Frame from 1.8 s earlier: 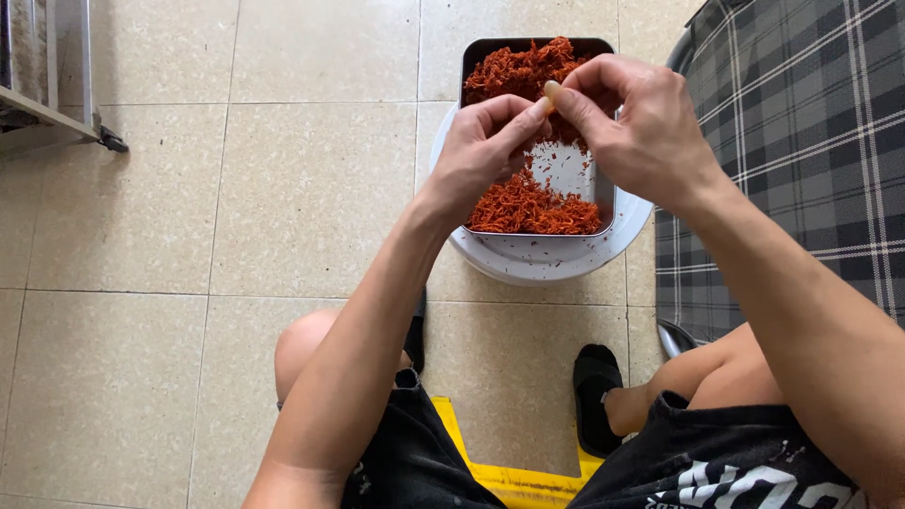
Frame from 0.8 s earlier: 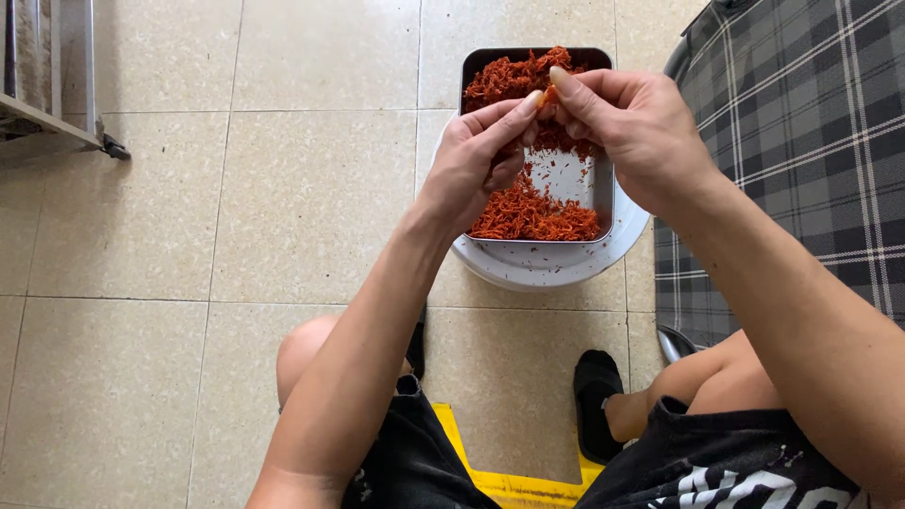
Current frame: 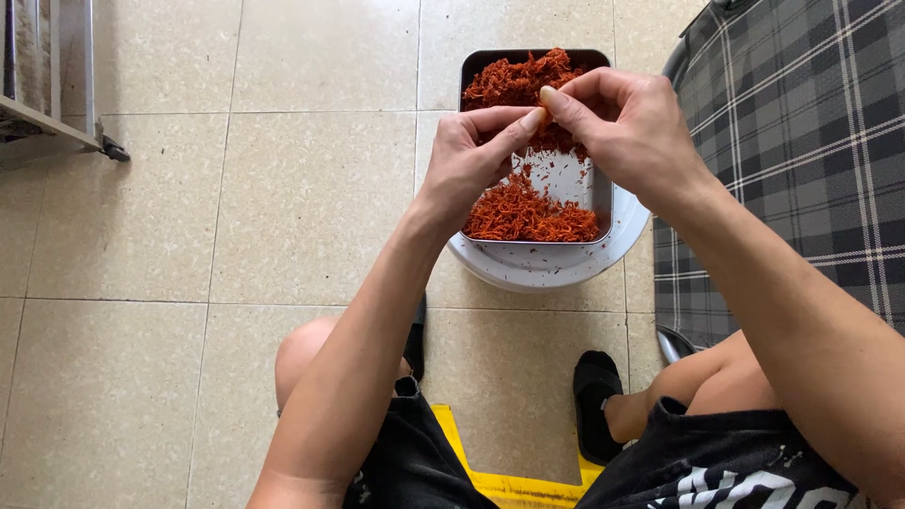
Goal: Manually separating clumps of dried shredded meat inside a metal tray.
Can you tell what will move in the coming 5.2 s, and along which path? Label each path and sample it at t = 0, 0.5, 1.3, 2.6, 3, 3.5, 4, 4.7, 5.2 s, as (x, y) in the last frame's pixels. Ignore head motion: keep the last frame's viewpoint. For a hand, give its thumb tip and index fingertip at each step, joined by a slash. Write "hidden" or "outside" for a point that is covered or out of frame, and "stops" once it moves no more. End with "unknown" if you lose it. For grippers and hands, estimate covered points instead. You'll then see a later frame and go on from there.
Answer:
clump of red dried shredded meat: (544, 115) (547, 119) (531, 102) (550, 109) (544, 99) (536, 124) (535, 132) (522, 122) (540, 109)
left hand: (535, 119)/(543, 116) (535, 120)/(542, 119) (517, 101)/(522, 91) (541, 125)/(548, 112) (535, 110)/(546, 94) (533, 130)/(542, 125) (522, 134)/(541, 126) (513, 130)/(528, 119) (535, 113)/(537, 109)
right hand: (551, 99)/(550, 106) (549, 100)/(549, 111) (551, 112)/(549, 110) (560, 99)/(558, 103) (551, 83)/(549, 93) (535, 106)/(536, 117) (535, 106)/(524, 128) (535, 112)/(530, 112) (551, 94)/(541, 106)

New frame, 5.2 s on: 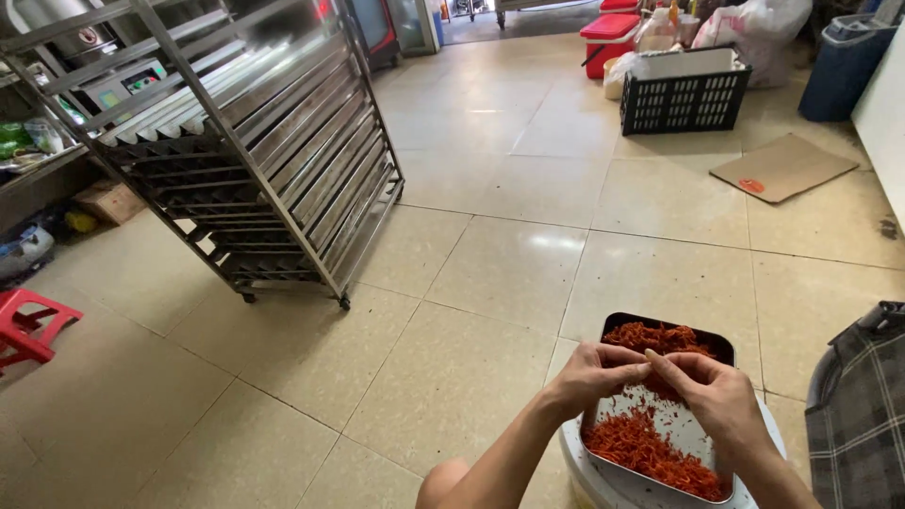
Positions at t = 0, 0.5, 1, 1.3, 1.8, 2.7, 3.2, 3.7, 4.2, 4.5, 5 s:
clump of red dried shredded meat: (651, 368) (655, 355) (648, 348) (644, 335) (652, 354) (644, 351) (651, 357) (641, 351) (644, 354) (648, 361) (642, 384)
left hand: (645, 369)/(648, 366) (650, 354)/(658, 359) (642, 350)/(649, 352) (630, 336)/(638, 339) (648, 355)/(654, 351) (630, 350)/(632, 346) (641, 357)/(647, 354) (635, 353)/(641, 351) (636, 356)/(640, 349) (641, 365)/(646, 359) (633, 381)/(628, 381)
right hand: (660, 360)/(652, 365) (660, 345)/(658, 362) (651, 339)/(653, 355) (681, 342)/(672, 349) (663, 350)/(659, 349) (665, 351)/(655, 361) (662, 352)/(652, 358) (651, 354)/(650, 362) (655, 353)/(650, 351) (652, 356)/(652, 357) (651, 370)/(652, 372)

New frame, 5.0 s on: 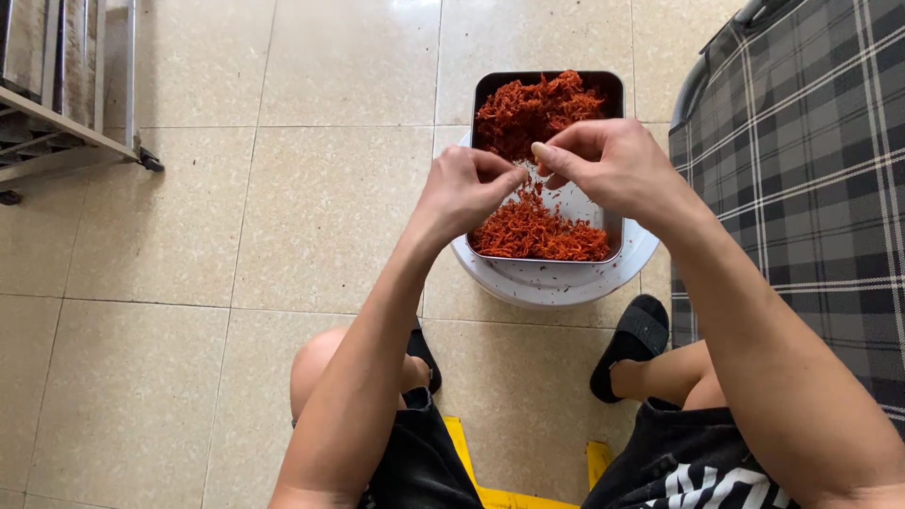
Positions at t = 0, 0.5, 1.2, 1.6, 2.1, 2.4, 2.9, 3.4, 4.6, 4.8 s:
clump of red dried shredded meat: (532, 170) (496, 181) (516, 164) (512, 169) (526, 157) (540, 142) (519, 157) (497, 151) (545, 135) (527, 141)
left hand: (521, 169)/(515, 170) (497, 126)/(524, 154) (511, 122)/(545, 143) (506, 110)/(528, 163) (523, 119)/(521, 166) (507, 120)/(507, 169) (520, 121)/(539, 122) (487, 122)/(504, 143) (524, 130)/(539, 131) (507, 116)/(543, 123)
right hand: (541, 151)/(542, 151) (536, 167)/(537, 167) (525, 154)/(523, 156) (524, 158)/(531, 159) (536, 140)/(540, 149) (572, 113)/(570, 130) (534, 147)/(532, 146) (542, 147)/(544, 146) (566, 123)/(567, 135) (550, 150)/(551, 152)

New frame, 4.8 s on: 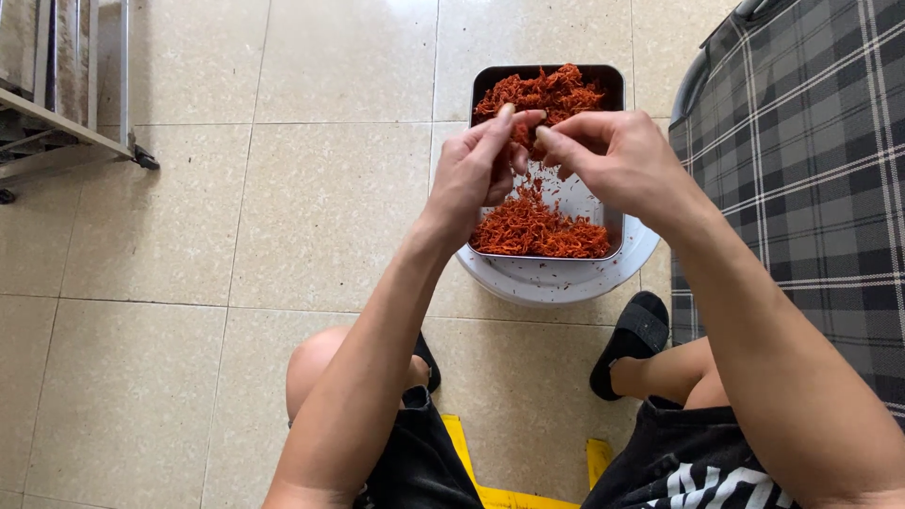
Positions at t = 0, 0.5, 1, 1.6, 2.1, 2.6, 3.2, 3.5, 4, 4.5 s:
clump of red dried shredded meat: (523, 136) (532, 141) (548, 121) (541, 130) (542, 128) (544, 123) (531, 136) (459, 128) (550, 131) (544, 128)
left hand: (502, 110)/(539, 117) (517, 119)/(547, 132) (517, 117)/(541, 123) (536, 135)/(543, 123) (526, 129)/(531, 119) (523, 119)/(535, 125) (520, 119)/(525, 139) (486, 111)/(491, 130) (548, 152)/(550, 129) (533, 139)/(536, 126)
right hand: (546, 145)/(547, 147) (550, 123)/(541, 139) (566, 115)/(561, 111) (557, 118)/(550, 116) (565, 113)/(559, 121) (574, 111)/(563, 121) (551, 132)/(545, 147) (570, 120)/(557, 138) (570, 112)/(555, 126) (574, 110)/(563, 128)

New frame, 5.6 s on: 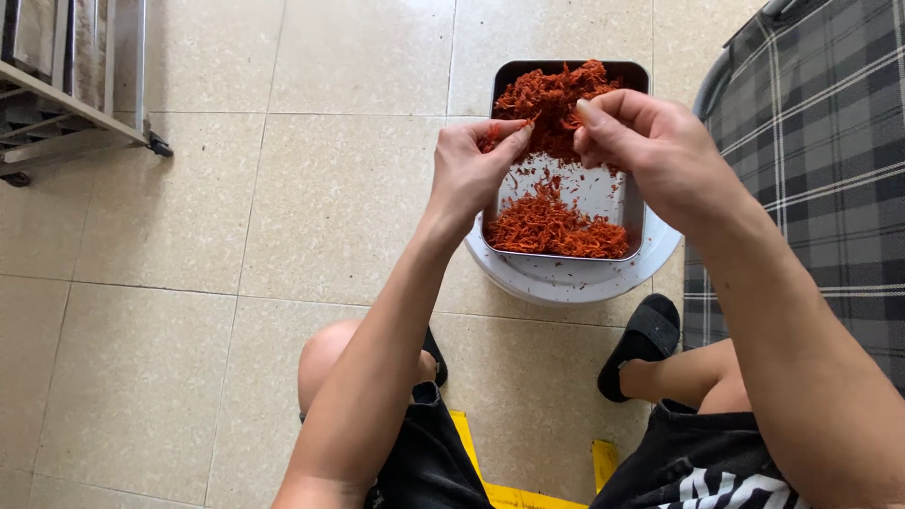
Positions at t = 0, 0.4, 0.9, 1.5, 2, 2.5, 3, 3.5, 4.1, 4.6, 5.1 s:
clump of red dried shredded meat: (495, 139) (523, 133) (512, 157) (555, 148) (552, 141) (550, 141) (516, 153) (537, 156) (550, 140) (551, 130) (519, 130)
left hand: (523, 130)/(525, 125) (531, 132)/(539, 134) (548, 171)/(532, 174) (557, 157)/(560, 141) (544, 147)/(550, 143) (547, 145)/(552, 138) (533, 151)/(532, 153) (541, 135)/(544, 171) (535, 105)/(562, 160) (533, 106)/(532, 165) (518, 99)/(542, 141)
right hand: (583, 116)/(571, 132) (565, 139)/(557, 127) (580, 118)/(569, 114) (564, 129)/(559, 132) (564, 128)/(558, 134) (560, 129)/(559, 134) (575, 133)/(576, 136) (566, 159)/(566, 144) (571, 121)/(569, 127) (571, 114)/(567, 124) (591, 99)/(581, 108)

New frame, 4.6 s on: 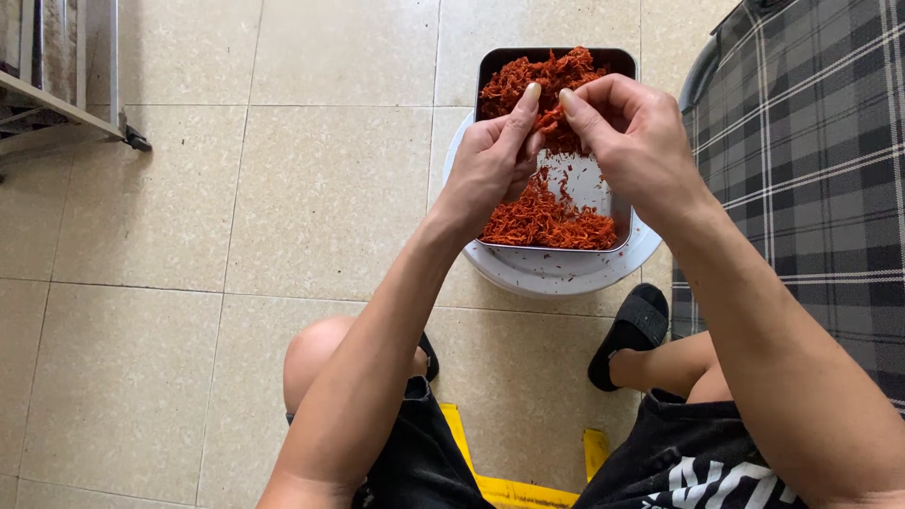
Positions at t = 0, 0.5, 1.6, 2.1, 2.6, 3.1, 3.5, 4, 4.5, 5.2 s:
clump of red dried shredded meat: (547, 120) (515, 120) (567, 133) (565, 134) (559, 128) (559, 126) (562, 133) (552, 116) (556, 129) (542, 125)
left hand: (529, 95)/(528, 156) (513, 88)/(539, 131) (551, 136)/(563, 135) (554, 143)/(561, 130) (550, 136)/(559, 125) (553, 133)/(564, 121) (554, 138)/(561, 126) (542, 123)/(552, 117) (553, 135)/(557, 123) (531, 124)/(539, 121)
right hand: (568, 103)/(564, 114) (589, 87)/(578, 98) (571, 111)/(569, 128) (561, 111)/(560, 125) (561, 110)/(566, 118) (563, 109)/(561, 117) (562, 112)/(564, 129) (553, 116)/(555, 130) (559, 111)/(560, 120) (557, 115)/(561, 122)

